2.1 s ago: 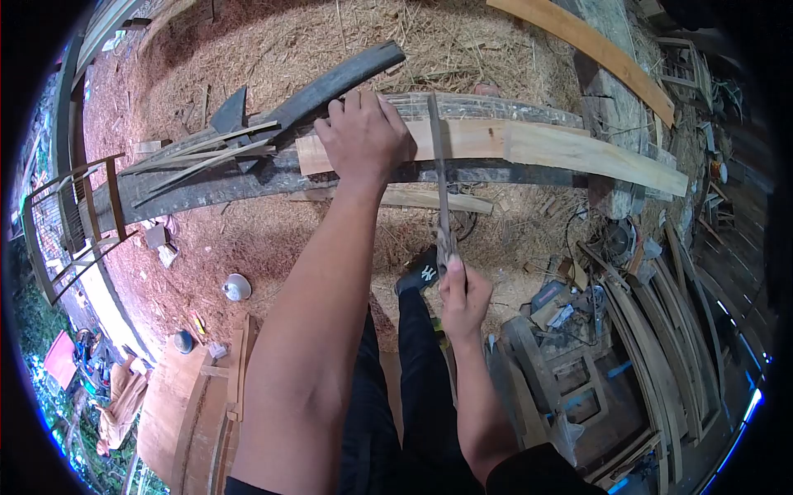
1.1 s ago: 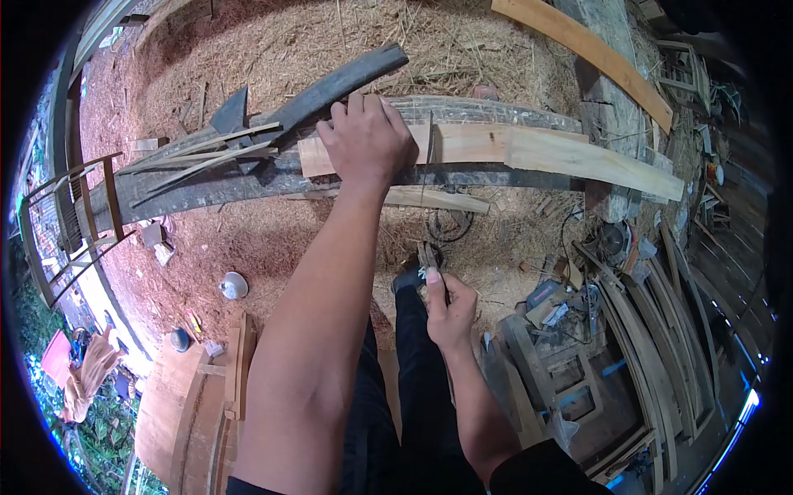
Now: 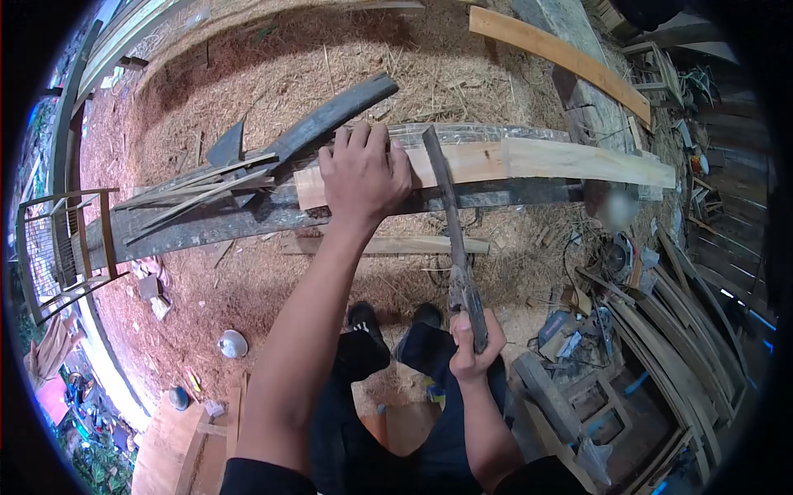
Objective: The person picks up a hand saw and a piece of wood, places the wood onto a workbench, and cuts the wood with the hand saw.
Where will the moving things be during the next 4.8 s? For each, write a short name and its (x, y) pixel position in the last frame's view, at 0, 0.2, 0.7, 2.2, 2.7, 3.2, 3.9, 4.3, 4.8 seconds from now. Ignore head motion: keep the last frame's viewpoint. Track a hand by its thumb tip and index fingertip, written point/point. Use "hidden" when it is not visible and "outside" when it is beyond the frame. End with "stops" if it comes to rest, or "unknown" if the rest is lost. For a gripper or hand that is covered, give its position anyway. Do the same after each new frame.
hand saw: (455, 235) (452, 231) (452, 242) (444, 242) (446, 250) (444, 246) (445, 255) (442, 248) (443, 233)
left hand: (392, 143)/(380, 144) (410, 168)/(391, 150) (412, 193)/(398, 153) (414, 194)/(400, 159) (415, 194)/(400, 160) (407, 191)/(402, 154) stops
right hand: (462, 319)/(465, 332) (469, 321)/(464, 323) (461, 315)/(461, 304) (456, 300)/(448, 310) (460, 299)/(448, 310) (456, 295)/(449, 304) (455, 303)/(446, 312) (452, 299)/(444, 310) (455, 290)/(445, 299)

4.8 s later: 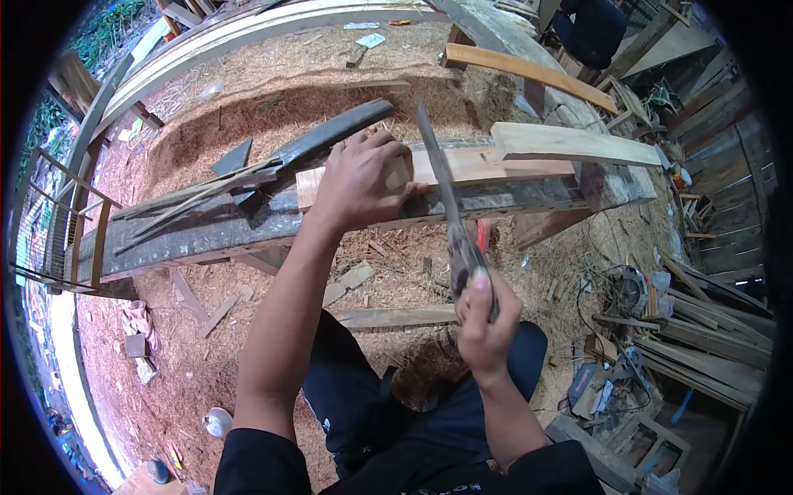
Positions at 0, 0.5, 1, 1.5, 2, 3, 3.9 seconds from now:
hand saw: (452, 214) (458, 239) (455, 222) (456, 230) (455, 220) (457, 231) (451, 209)
right hand: (477, 280)/(467, 301) (481, 296)/(469, 315) (483, 293)/(472, 313) (482, 297)/(472, 318) (480, 278)/(469, 300) (479, 289)/(469, 309) (476, 280)/(464, 291)

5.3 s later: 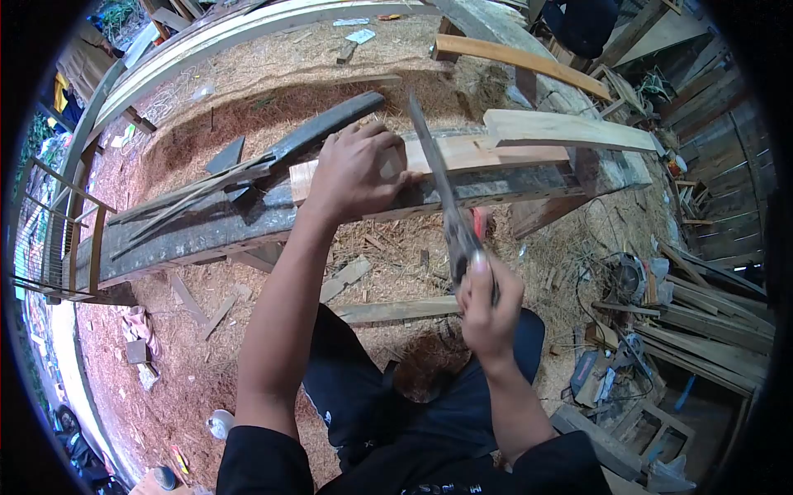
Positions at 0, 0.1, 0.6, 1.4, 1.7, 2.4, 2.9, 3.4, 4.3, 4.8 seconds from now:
hand saw: (449, 203) (460, 236) (448, 205) (458, 235) (452, 216) (457, 230) (453, 218) (452, 212) (451, 208) (454, 227)
right hand: (477, 265)/(467, 291) (485, 296)/(474, 321) (482, 270)/(472, 301) (489, 294)/(475, 321) (481, 282)/(471, 309) (487, 295)/(471, 317) (483, 290)/(469, 315) (480, 280)/(471, 307) (477, 283)/(467, 303) (479, 296)/(465, 315)

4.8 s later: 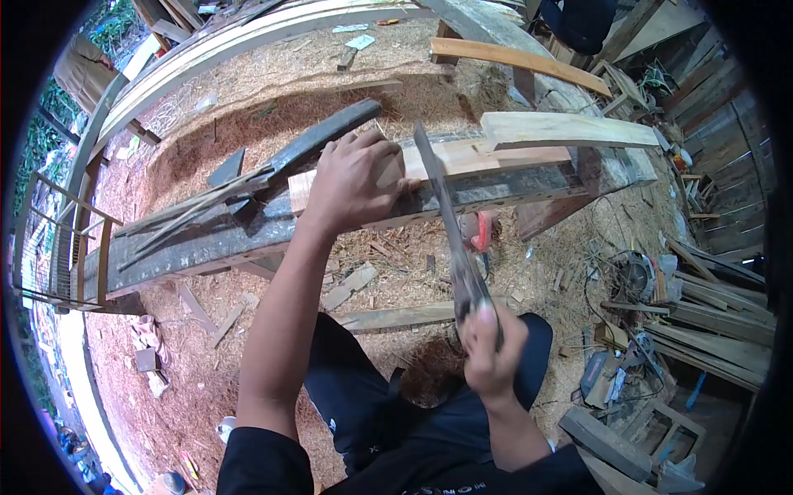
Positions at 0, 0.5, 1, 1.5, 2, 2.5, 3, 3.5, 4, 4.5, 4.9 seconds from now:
hand saw: (452, 234) (452, 229) (451, 224) (453, 237) (447, 208) (454, 236) (460, 191) (486, 201) (492, 196) (495, 197) (498, 199)
left hand: (400, 185)/(392, 152) (404, 185)/(393, 150) (402, 187)/(393, 152) (405, 185)/(396, 153) (399, 186)/(393, 152) (397, 185)/(394, 150) (401, 185)/(391, 152) (402, 195)/(400, 149) (402, 194)/(401, 148) (403, 194)/(406, 148) (403, 197)/(408, 151)
right hand: (479, 303)/(466, 323) (480, 295)/(469, 316) (478, 291)/(469, 315) (481, 302)/(469, 325) (476, 273)/(469, 295) (484, 291)/(471, 310) (496, 254)/(487, 275) (509, 287)/(504, 303) (519, 288)/(508, 292) (524, 292)/(512, 299) (528, 295)/(514, 306)

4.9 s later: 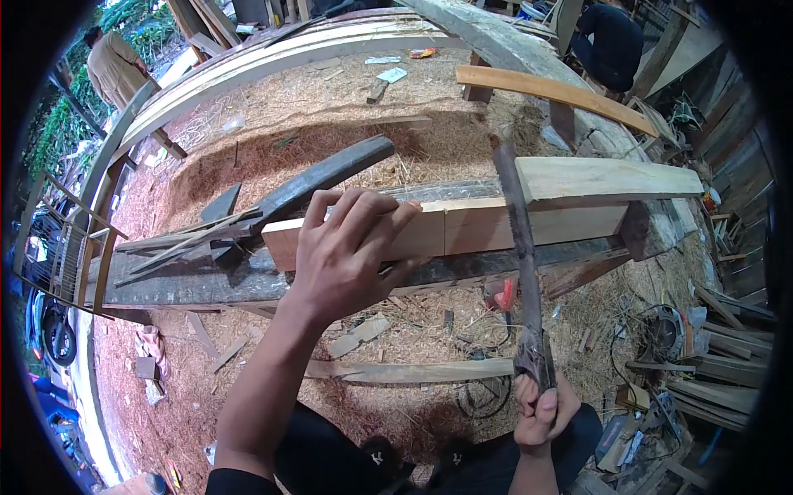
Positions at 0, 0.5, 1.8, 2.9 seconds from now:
hand saw: (527, 269) (517, 270) (469, 348) (469, 355)
short pinkish wooden plank: (446, 230) (451, 223) (462, 240) (455, 238)
left hand: (408, 262)/(415, 207) (408, 255)/(415, 203) (421, 266)/(415, 232) (415, 261)/(413, 225)
right hand: (549, 393)/(531, 398) (533, 380)/(519, 385) (488, 433)/(473, 437) (479, 432)/(468, 445)

